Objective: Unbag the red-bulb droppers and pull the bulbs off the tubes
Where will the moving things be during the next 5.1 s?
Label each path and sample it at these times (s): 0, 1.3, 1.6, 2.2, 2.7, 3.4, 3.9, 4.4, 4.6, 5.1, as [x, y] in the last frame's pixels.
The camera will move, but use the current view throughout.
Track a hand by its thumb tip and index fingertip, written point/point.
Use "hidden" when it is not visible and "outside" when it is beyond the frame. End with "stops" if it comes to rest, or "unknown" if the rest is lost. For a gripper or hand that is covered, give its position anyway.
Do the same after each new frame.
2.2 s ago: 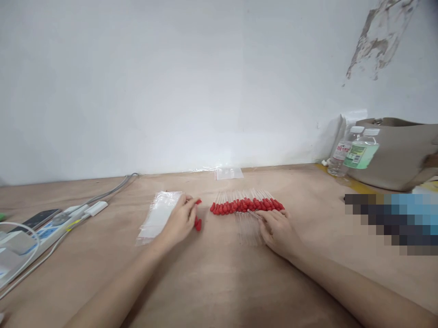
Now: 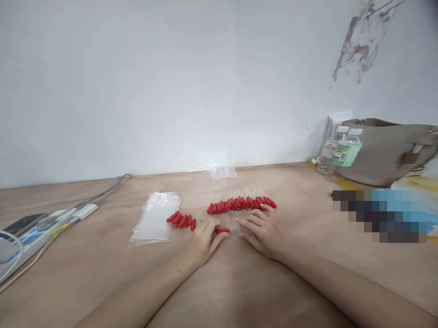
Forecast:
red rubber bulb: [222, 231] [190, 198] [172, 203] hidden hidden hidden hidden hidden hidden hidden
clear glass tube: [238, 230] [253, 213] hidden hidden hidden hidden hidden hidden hidden hidden
red rubber bulb: [210, 209] [210, 209] [210, 209] [210, 209] [209, 209] [223, 231] [226, 231] [228, 234] [230, 236] [230, 239]
clear glass tube: hidden hidden [215, 197] [215, 197] [215, 196] [238, 227] [241, 232] [239, 235] [240, 236] [240, 239]
left hand: [227, 234]/[223, 228] [189, 203]/[194, 199] [175, 203]/[175, 195] [189, 204]/[187, 207] [206, 214]/[210, 203] [211, 237]/[220, 238] [222, 238]/[228, 221] [229, 236]/[230, 236] [229, 237]/[230, 239] [228, 240]/[228, 244]
right hand: [241, 232]/[237, 223] [258, 217]/[255, 217] [250, 223]/[250, 224] [248, 225]/[247, 217] [250, 223]/[249, 217] [246, 232]/[242, 210] [244, 231]/[239, 230] [239, 236]/[236, 236] [239, 237]/[239, 240] [242, 239]/[239, 241]

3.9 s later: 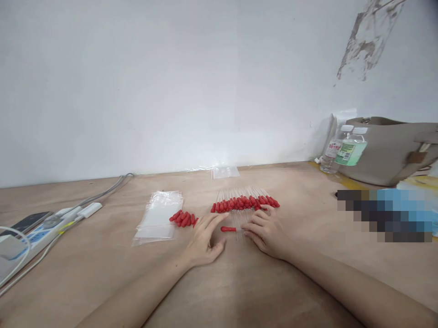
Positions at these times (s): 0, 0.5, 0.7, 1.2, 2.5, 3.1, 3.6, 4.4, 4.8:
red rubber bulb: [228, 230] [230, 233] [232, 235] [232, 238] hidden hidden hidden hidden hidden
red rubber bulb: hidden hidden hidden hidden hidden hidden [213, 203] [228, 227] [227, 232]
clear glass tube: hidden hidden hidden hidden hidden hidden [219, 194] [242, 226] [242, 231]
left hand: [225, 237]/[230, 220] [231, 235]/[232, 234] [231, 236]/[232, 238] [230, 239]/[230, 243] [195, 219]/[194, 222] [211, 214]/[212, 210] [213, 205]/[213, 204] [222, 232]/[227, 229] [234, 237]/[235, 227]
right hand: [246, 230]/[241, 229] [241, 235]/[238, 234] [241, 236]/[241, 239] [245, 238]/[241, 240] [251, 227]/[250, 221] [259, 220]/[252, 216] [257, 223]/[249, 218] [250, 226]/[244, 212] [243, 231]/[238, 232]

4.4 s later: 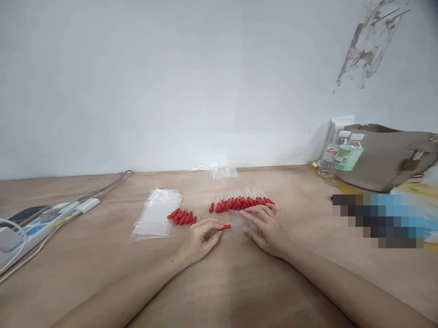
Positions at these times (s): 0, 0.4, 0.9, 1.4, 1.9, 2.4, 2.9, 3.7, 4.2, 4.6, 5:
red rubber bulb: [225, 227] [224, 231] [227, 235] [227, 236] [174, 197] [166, 202] hidden hidden hidden hidden hidden
clear glass tube: [240, 226] [239, 231] [237, 236] [240, 237] [262, 216] hidden hidden hidden hidden hidden hidden
red rubber bulb: hidden hidden hidden hidden [218, 208] [218, 208] [218, 207] [219, 224] [224, 229] [227, 234] [227, 237]
clear glass tube: hidden hidden hidden hidden hidden hidden hidden [236, 223] [238, 231] [237, 235] [237, 238]
left hand: [220, 231]/[225, 228] [231, 237]/[233, 227] [231, 236]/[232, 238] [227, 235]/[227, 240] [178, 199]/[180, 197] [175, 201]/[172, 200] [223, 207]/[221, 208] [213, 227]/[218, 222] [222, 237]/[227, 221] [227, 236]/[229, 237] [227, 240]/[227, 243]
right hand: [247, 226]/[241, 212] [240, 231]/[236, 232] [240, 235]/[240, 239] [252, 234]/[244, 237] [270, 221]/[262, 215] [267, 226]/[258, 218] [264, 222]/[255, 213] [250, 226]/[246, 209] [240, 231]/[236, 233] [239, 234]/[237, 238] [241, 238]/[241, 242]

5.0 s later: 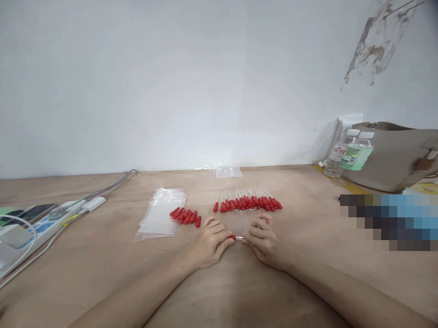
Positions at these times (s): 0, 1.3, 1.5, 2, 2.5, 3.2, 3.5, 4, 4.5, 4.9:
red rubber bulb: [232, 237] [217, 222] [215, 220] [172, 203] [168, 201] hidden hidden hidden hidden hidden
clear glass tube: [242, 238] [248, 233] [263, 212] hidden hidden hidden hidden hidden hidden hidden
red rubber bulb: [216, 208] [216, 208] [216, 208] [216, 208] [216, 208] [213, 199] [220, 222] [226, 228] [229, 233] [230, 236]
clear glass tube: [219, 196] [219, 196] [219, 196] [219, 196] [219, 196] [219, 191] [237, 218] [241, 229] [240, 234] [241, 237]
left hand: [232, 239]/[233, 242] [227, 236]/[225, 244] [215, 220]/[218, 222] [179, 201]/[179, 195] [179, 196]/[177, 198] [212, 200]/[208, 205] [216, 222]/[214, 222] [226, 232]/[225, 227] [231, 235]/[230, 236] [231, 238]/[227, 240]
right hand: [247, 237]/[246, 242] [259, 235]/[250, 234] [269, 218]/[262, 214] [267, 220]/[262, 219] [263, 220]/[263, 221] [269, 212]/[267, 217] [257, 224]/[256, 205] [243, 230]/[239, 229] [241, 233]/[239, 235] [246, 236]/[240, 236]

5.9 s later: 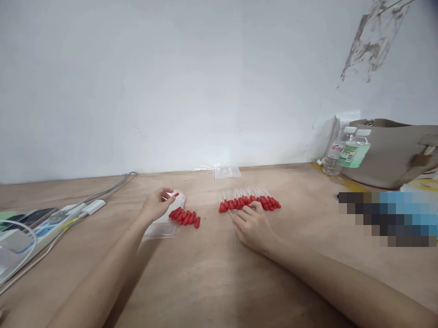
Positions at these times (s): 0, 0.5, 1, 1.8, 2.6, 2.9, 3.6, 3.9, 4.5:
red rubber bulb: [173, 196] [168, 204] hidden hidden hidden hidden hidden hidden hidden
red rubber bulb: hidden [222, 208] [222, 208] [213, 210] [229, 229] [231, 230] [233, 238] [212, 219] [173, 197]
clear glass tube: hidden hidden hidden [224, 197] [243, 230] [241, 231] [245, 239] [265, 208] [266, 224]
left hand: [175, 197]/[174, 193] [176, 200]/[173, 205] [210, 211]/[207, 212] [213, 212]/[210, 204] [229, 236]/[232, 225] [233, 233]/[235, 230] [232, 238]/[230, 243] [211, 220]/[214, 221] [177, 198]/[174, 193]
right hand: [237, 220]/[235, 223] [221, 238]/[231, 229] [235, 230]/[239, 226] [252, 222]/[248, 209] [244, 230]/[240, 229] [243, 232]/[242, 235] [254, 237]/[247, 237] [272, 214]/[266, 214] [271, 217]/[266, 216]

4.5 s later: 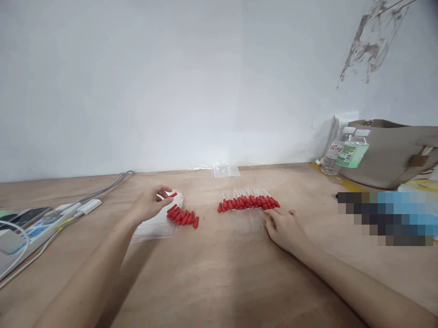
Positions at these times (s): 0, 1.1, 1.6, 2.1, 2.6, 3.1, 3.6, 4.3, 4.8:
red rubber bulb: [220, 208] [221, 206] [220, 204] [219, 205] [231, 238] [234, 246] [208, 216] [176, 204] hidden
clear glass tube: hidden hidden [225, 193] [228, 193] [247, 239] [243, 247] [264, 210] hidden hidden
left hand: [174, 197]/[172, 192] [221, 208]/[216, 207] [225, 202]/[221, 207] [221, 209]/[220, 210] [227, 242]/[229, 237] [237, 247]/[233, 252] [206, 219]/[212, 217] [182, 206]/[179, 204] [204, 203]/[201, 204]
right hand: [270, 217]/[265, 215] [265, 211]/[262, 214] [268, 212]/[265, 213] [268, 215]/[265, 207] [247, 239]/[242, 235] [244, 246]/[248, 250] [271, 215]/[264, 210] [259, 224]/[259, 219] [264, 216]/[263, 216]

